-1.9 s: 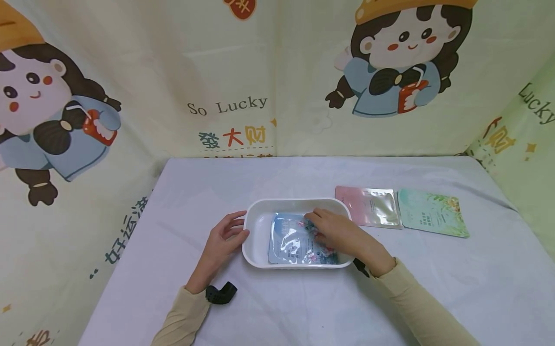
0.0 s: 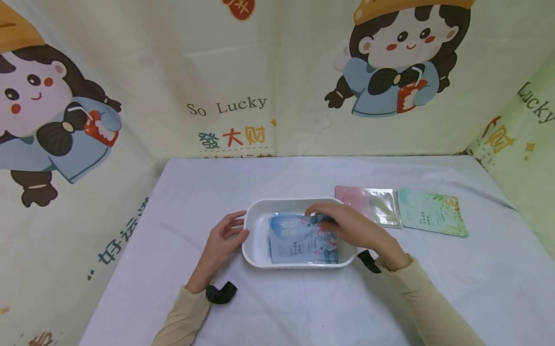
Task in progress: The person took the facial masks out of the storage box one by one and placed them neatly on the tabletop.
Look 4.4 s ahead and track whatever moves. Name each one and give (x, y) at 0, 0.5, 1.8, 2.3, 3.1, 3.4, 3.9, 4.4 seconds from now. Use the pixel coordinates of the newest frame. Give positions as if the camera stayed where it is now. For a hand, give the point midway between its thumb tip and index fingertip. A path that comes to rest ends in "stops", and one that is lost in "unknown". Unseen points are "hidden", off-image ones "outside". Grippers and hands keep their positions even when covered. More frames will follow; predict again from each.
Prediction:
blue mask packet with pink flowers: (304, 238) (307, 232) (339, 213) (354, 215) (379, 217) (388, 221) (397, 227) (393, 233)
right hand: (313, 225) (320, 219) (354, 202) (371, 202) (397, 204) (407, 208) (418, 213) (408, 220)

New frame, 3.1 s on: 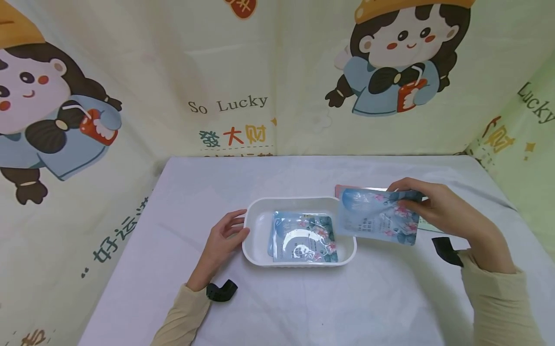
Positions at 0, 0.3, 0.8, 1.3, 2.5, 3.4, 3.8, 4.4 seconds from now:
blue mask packet with pink flowers: (379, 215) (388, 219) (395, 224) (392, 231) (381, 244) stops
right hand: (397, 203) (407, 206) (418, 211) (408, 218) (388, 230) (388, 220) (377, 213) (356, 213)

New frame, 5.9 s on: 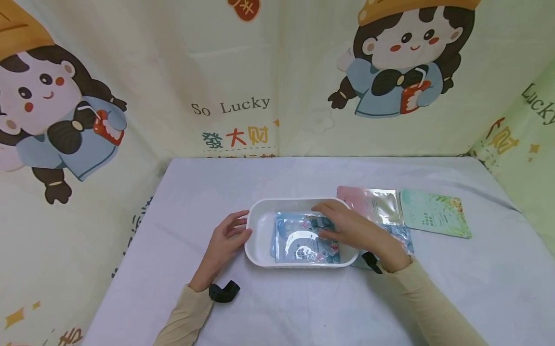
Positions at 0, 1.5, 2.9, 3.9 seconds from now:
right hand: (315, 225) (311, 238) (312, 227) (324, 220)

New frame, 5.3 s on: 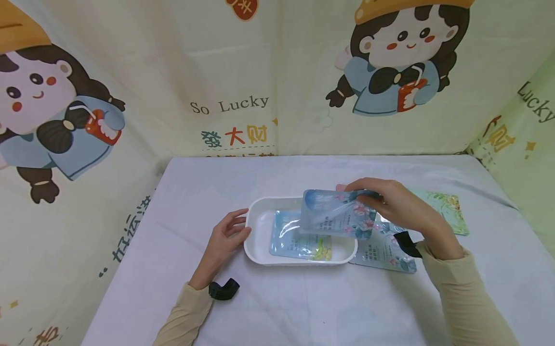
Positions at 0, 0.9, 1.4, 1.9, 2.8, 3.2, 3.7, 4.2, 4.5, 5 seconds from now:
blue mask packet with pink flowers: (338, 213) (362, 212) (375, 212) (388, 216) (412, 222) (422, 227) (434, 231) (440, 239) (442, 244) (443, 247)
right hand: (352, 199) (379, 198) (391, 199) (406, 201) (433, 206) (442, 210) (450, 217) (453, 224) (454, 227) (453, 233)

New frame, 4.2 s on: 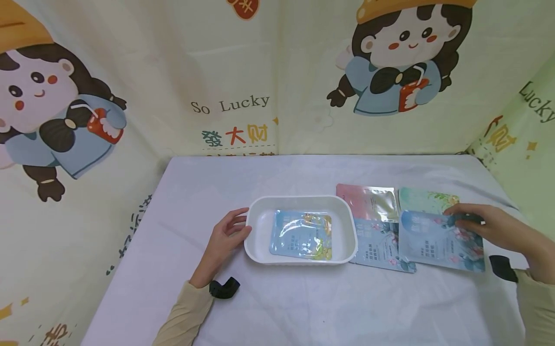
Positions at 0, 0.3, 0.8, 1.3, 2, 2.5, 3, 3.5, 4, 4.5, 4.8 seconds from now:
right hand: (454, 224) (455, 227) (454, 233) (455, 236) (443, 220) (421, 210) (397, 204) (376, 204) (358, 205) (342, 208) (332, 213)

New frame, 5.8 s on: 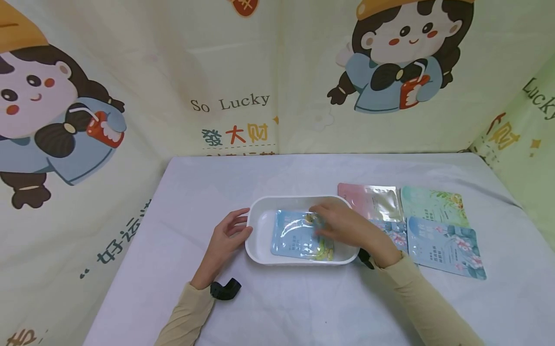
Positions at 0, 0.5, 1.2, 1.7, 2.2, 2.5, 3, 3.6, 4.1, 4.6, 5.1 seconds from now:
light blue mask packet with yellow flowers: (303, 235) (303, 234) (302, 233) (302, 234) (301, 233) (302, 233) (309, 227) (319, 220) (327, 213) (339, 213) (350, 214)
right hand: (314, 226) (311, 230) (312, 226) (312, 220) (311, 217) (312, 218) (320, 214) (334, 207) (344, 200) (356, 197) (370, 199)

